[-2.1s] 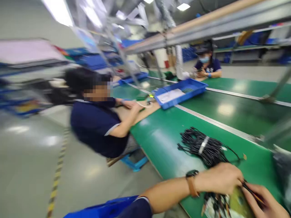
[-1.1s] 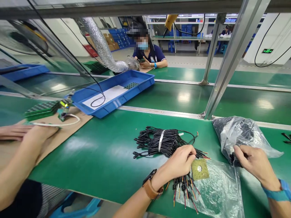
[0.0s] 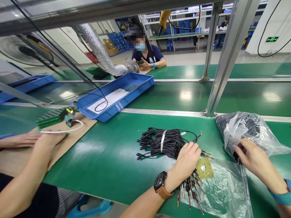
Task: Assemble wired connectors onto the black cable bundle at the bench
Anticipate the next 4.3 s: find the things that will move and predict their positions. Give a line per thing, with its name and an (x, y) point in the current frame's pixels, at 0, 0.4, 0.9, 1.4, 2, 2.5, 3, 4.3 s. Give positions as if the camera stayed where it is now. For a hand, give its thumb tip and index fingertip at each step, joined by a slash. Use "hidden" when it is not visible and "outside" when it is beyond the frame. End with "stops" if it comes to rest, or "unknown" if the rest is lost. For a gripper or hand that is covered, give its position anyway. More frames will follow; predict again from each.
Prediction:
small black connector: hidden (235, 156) (208, 154) (204, 155) (212, 153) (209, 157) (209, 159) (204, 155)
left hand: (197, 154)/(198, 157) (194, 158)/(196, 163) (193, 157)/(196, 163) (194, 158)/(197, 161) (202, 165)/(204, 164) (204, 161)/(206, 163) (204, 160)/(205, 163) (199, 157)/(200, 158)
right hand: (234, 146)/(236, 149) (232, 158)/(228, 153) (212, 167)/(205, 163) (209, 168)/(203, 166) (216, 157)/(211, 152) (211, 160)/(208, 157) (211, 161)/(207, 159) (209, 161)/(206, 158)

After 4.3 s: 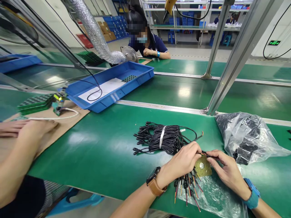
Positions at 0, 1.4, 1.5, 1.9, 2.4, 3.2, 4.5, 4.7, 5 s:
left hand: (198, 155)/(199, 156) (198, 152)/(200, 155) (197, 152)/(199, 156) (195, 154)/(197, 160) (196, 151)/(198, 158) (196, 153)/(198, 158) (200, 151)/(202, 146) (200, 154)/(200, 156) (199, 156)/(198, 161)
right hand: (209, 159)/(206, 156) (205, 156)/(203, 156) (205, 156)/(203, 156) (202, 158)/(201, 160) (204, 157)/(204, 158) (203, 158)/(202, 158) (231, 152)/(230, 153) (231, 152)/(232, 155) (232, 149)/(233, 152)

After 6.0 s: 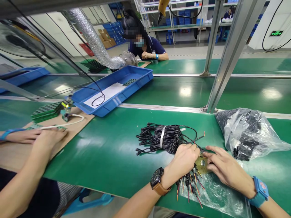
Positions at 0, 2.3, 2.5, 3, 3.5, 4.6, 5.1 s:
small black connector: (206, 151) (214, 153) (212, 154) (212, 154) (210, 154) (203, 152) (203, 153)
left hand: (195, 153)/(195, 158) (211, 158)/(210, 158) (206, 154)/(206, 156) (205, 155)/(206, 157) (206, 158)/(207, 155) (199, 152)/(200, 156) (200, 154)/(199, 157)
right hand: (208, 166)/(206, 166) (206, 154)/(204, 149) (215, 156)/(212, 154) (212, 155)/(211, 153) (211, 157)/(209, 155) (209, 158)/(207, 157) unknown

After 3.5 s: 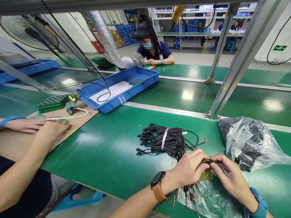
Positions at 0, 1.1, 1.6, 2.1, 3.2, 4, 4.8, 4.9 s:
small black connector: (211, 161) (204, 158) (204, 159) (203, 160) (203, 159) hidden hidden hidden
left hand: (207, 164)/(208, 161) (200, 158)/(201, 162) (201, 160)/(199, 163) (199, 161)/(200, 162) (198, 157)/(200, 162) (197, 166)/(196, 171) (198, 161)/(201, 161) (199, 164)/(198, 165)

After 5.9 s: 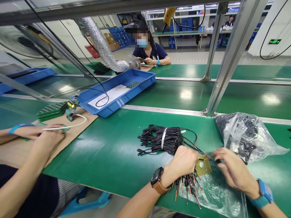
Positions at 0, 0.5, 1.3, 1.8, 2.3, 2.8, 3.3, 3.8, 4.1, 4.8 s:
small black connector: (218, 160) (206, 156) (206, 154) (211, 155) (212, 153) (211, 158) (209, 159) (209, 159) (209, 159) (208, 156)
left hand: (196, 157)/(192, 163) (197, 158)/(195, 158) (195, 157)/(195, 159) (199, 157)/(195, 157) (210, 167)/(211, 168) (205, 159)/(205, 165) (204, 160)/(204, 166) (204, 160)/(205, 165) (204, 160)/(204, 166) (199, 161)/(203, 157)
right hand: (220, 164)/(215, 162) (211, 165)/(208, 167) (212, 164)/(206, 162) (215, 157)/(211, 157) (214, 152)/(210, 150) (213, 159)/(208, 157) (212, 161)/(207, 160) (212, 161)/(207, 159) (211, 160)/(206, 160) (211, 159)/(207, 157)

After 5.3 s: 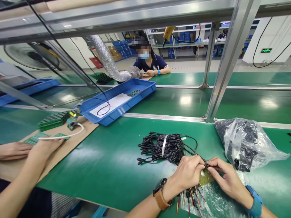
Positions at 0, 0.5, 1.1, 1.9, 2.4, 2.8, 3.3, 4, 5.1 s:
left hand: (201, 165)/(202, 169) (200, 165)/(202, 169) (200, 165)/(203, 168) (201, 165)/(201, 170) (201, 164)/(202, 166) (198, 165)/(200, 167) (201, 163)/(203, 166) (198, 165)/(200, 169) (197, 150)/(198, 152)
right hand: (210, 169)/(207, 169) (208, 169)/(205, 171) (208, 169)/(205, 171) (207, 167)/(206, 169) (206, 167)/(206, 168) (206, 168)/(205, 170) (206, 167)/(205, 167) (205, 169)/(203, 170) (240, 162)/(237, 165)

